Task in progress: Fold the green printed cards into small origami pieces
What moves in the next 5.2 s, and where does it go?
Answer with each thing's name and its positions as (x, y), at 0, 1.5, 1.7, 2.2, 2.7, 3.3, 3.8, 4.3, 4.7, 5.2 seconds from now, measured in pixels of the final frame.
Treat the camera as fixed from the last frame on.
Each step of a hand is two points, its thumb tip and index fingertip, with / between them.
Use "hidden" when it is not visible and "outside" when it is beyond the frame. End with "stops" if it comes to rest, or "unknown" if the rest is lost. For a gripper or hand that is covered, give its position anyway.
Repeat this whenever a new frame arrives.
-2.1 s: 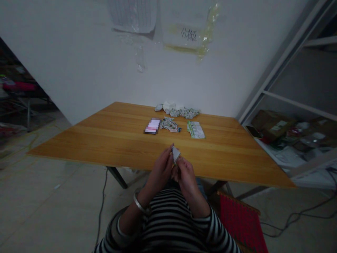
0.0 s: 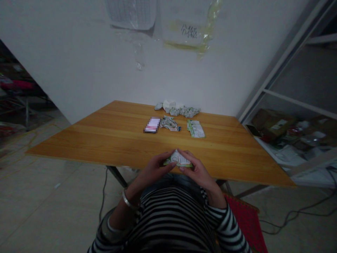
folded green and white printed paper: (177, 159) (179, 157) (185, 153) (185, 153) (177, 156) (175, 176) (179, 161) (176, 163) (178, 159) (179, 153)
left hand: (176, 164)/(178, 151) (171, 154)/(176, 157) (161, 147)/(174, 151) (147, 142)/(168, 139) (172, 154)/(171, 143) (178, 168)/(173, 143) (175, 157)/(166, 140) (174, 165)/(176, 160) (176, 166)/(178, 158) (175, 159)/(176, 157)
right hand: (180, 168)/(177, 150) (187, 156)/(186, 145) (192, 153)/(191, 144) (192, 154)/(193, 145) (186, 162)/(181, 153) (180, 160)/(176, 152) (185, 153)/(184, 149) (182, 172)/(179, 159) (186, 163)/(185, 160) (188, 160)/(183, 157)

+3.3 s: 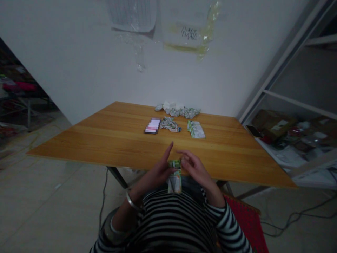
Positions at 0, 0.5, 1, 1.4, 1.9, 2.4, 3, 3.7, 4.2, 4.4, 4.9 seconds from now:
folded green and white printed paper: (175, 177) (179, 161) (177, 164) (178, 160) (179, 154) (176, 151) (176, 153) (175, 152) (180, 157) (183, 154) (179, 156)
left hand: (178, 168)/(173, 143) (175, 158)/(167, 141) (174, 166)/(176, 161) (177, 167)/(179, 159) (175, 160)/(177, 158) (171, 154)/(170, 153) (176, 159)/(175, 160) (169, 152)/(167, 145) (174, 162)/(181, 156) (177, 162)/(183, 157) (178, 160)/(182, 156)
right hand: (180, 161)/(176, 153) (185, 154)/(185, 149) (182, 173)/(179, 159) (186, 164)/(186, 160) (188, 161)/(183, 157) (185, 155)/(187, 162) (178, 157)/(181, 154) (182, 152)/(182, 145) (184, 153)/(184, 147) (180, 154)/(182, 145) (179, 156)/(185, 140)

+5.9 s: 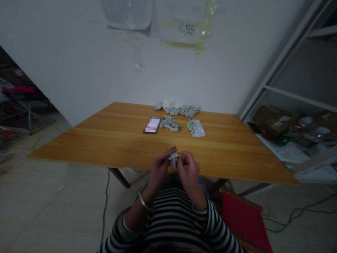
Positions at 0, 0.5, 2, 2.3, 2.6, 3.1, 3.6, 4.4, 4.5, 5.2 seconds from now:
folded green and white printed paper: (174, 159) (177, 160) (180, 155) (181, 154) (181, 155) (185, 155) (181, 160) (178, 160) stops
left hand: (174, 159)/(177, 150) (178, 159)/(179, 150) (177, 160)/(180, 148) (179, 160)/(176, 162) (177, 164)/(177, 166) (181, 163)/(183, 165) (179, 157)/(182, 154) (178, 161)/(179, 162) (176, 157)/(175, 160) (176, 160)/(177, 162)
right hand: (180, 159)/(176, 151) (183, 160)/(180, 162) (179, 159)/(183, 149) (182, 158)/(184, 147) (181, 159)/(183, 147) (183, 157)/(188, 152) (185, 155)/(179, 150) (180, 159)/(180, 167) (184, 155)/(176, 160) (178, 160)/(178, 156)

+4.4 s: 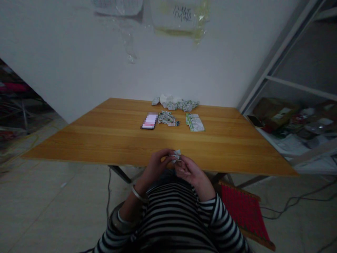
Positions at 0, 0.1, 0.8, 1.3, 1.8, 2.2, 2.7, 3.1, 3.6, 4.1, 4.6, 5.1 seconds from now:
folded green and white printed paper: (176, 156) (175, 155) (175, 156) (176, 159) (179, 156) (175, 156) (180, 156) (178, 151) (176, 156) (177, 164) (176, 164) (176, 157)
left hand: (176, 157)/(176, 158) (173, 153)/(172, 155) (174, 156)/(174, 158) (176, 155)/(175, 160) (177, 159)/(181, 151) (174, 159)/(176, 153) (177, 161)/(181, 155) (176, 158)/(178, 151) (176, 162)/(175, 162) (177, 170)/(176, 170) (177, 170)/(173, 170) (173, 163)/(170, 166)
right hand: (178, 155)/(178, 163) (182, 151)/(174, 156) (175, 156)/(176, 152) (177, 158)/(181, 160) (180, 152)/(183, 156) (175, 157)/(177, 159) (179, 155)/(182, 159) (181, 155)/(182, 154) (176, 165)/(176, 160) (178, 170)/(175, 171) (175, 174)/(174, 173) (170, 168)/(171, 163)

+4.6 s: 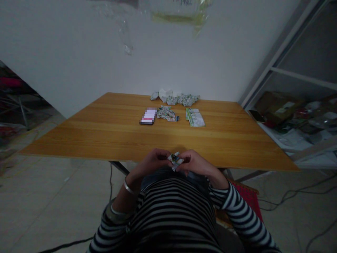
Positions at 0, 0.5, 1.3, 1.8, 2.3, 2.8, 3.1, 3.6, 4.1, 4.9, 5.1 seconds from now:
folded green and white printed paper: (175, 160) (175, 153) (176, 149) (174, 155) (176, 149) (179, 153) (179, 155) (178, 154) (177, 155) stops
left hand: (175, 166)/(172, 166) (172, 159)/(169, 162) (175, 148)/(174, 148) (174, 150)/(173, 157) (173, 148)/(174, 151) (173, 155)/(177, 149) (175, 161)/(178, 151) (176, 161)/(178, 152) (174, 151)/(175, 156) (173, 149)/(171, 146) (172, 149)/(171, 145)
right hand: (174, 171)/(173, 169) (169, 164)/(170, 159) (177, 148)/(184, 142) (173, 152)/(170, 142) (179, 149)/(176, 139) (183, 156)/(179, 148) (183, 161)/(180, 151) (181, 159)/(180, 153) (180, 152)/(182, 159) (179, 149)/(182, 158) (179, 149)/(183, 157)

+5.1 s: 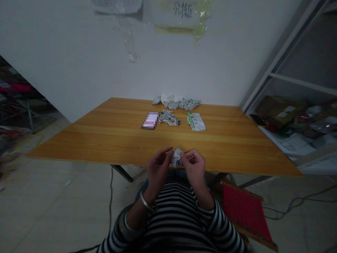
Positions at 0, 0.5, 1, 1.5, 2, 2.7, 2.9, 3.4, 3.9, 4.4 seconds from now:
folded green and white printed paper: (177, 157) (180, 157) (174, 158) (178, 155) (179, 157) (179, 159) (179, 158) (179, 156) (172, 162) (175, 162)
left hand: (174, 153)/(173, 149) (176, 158)/(176, 151) (170, 152)/(172, 153) (172, 155)/(172, 148) (174, 155)/(175, 152) (179, 156)/(178, 157) (179, 156)/(176, 162) (177, 154)/(177, 159) (174, 154)/(176, 153) (173, 151)/(173, 150)
right hand: (181, 152)/(185, 161) (183, 154)/(182, 147) (177, 158)/(175, 150) (182, 156)/(182, 146) (181, 157)/(180, 146) (178, 153)/(174, 155) (176, 154)/(173, 146) (177, 157)/(176, 144) (172, 168)/(169, 145) (180, 161)/(176, 160)

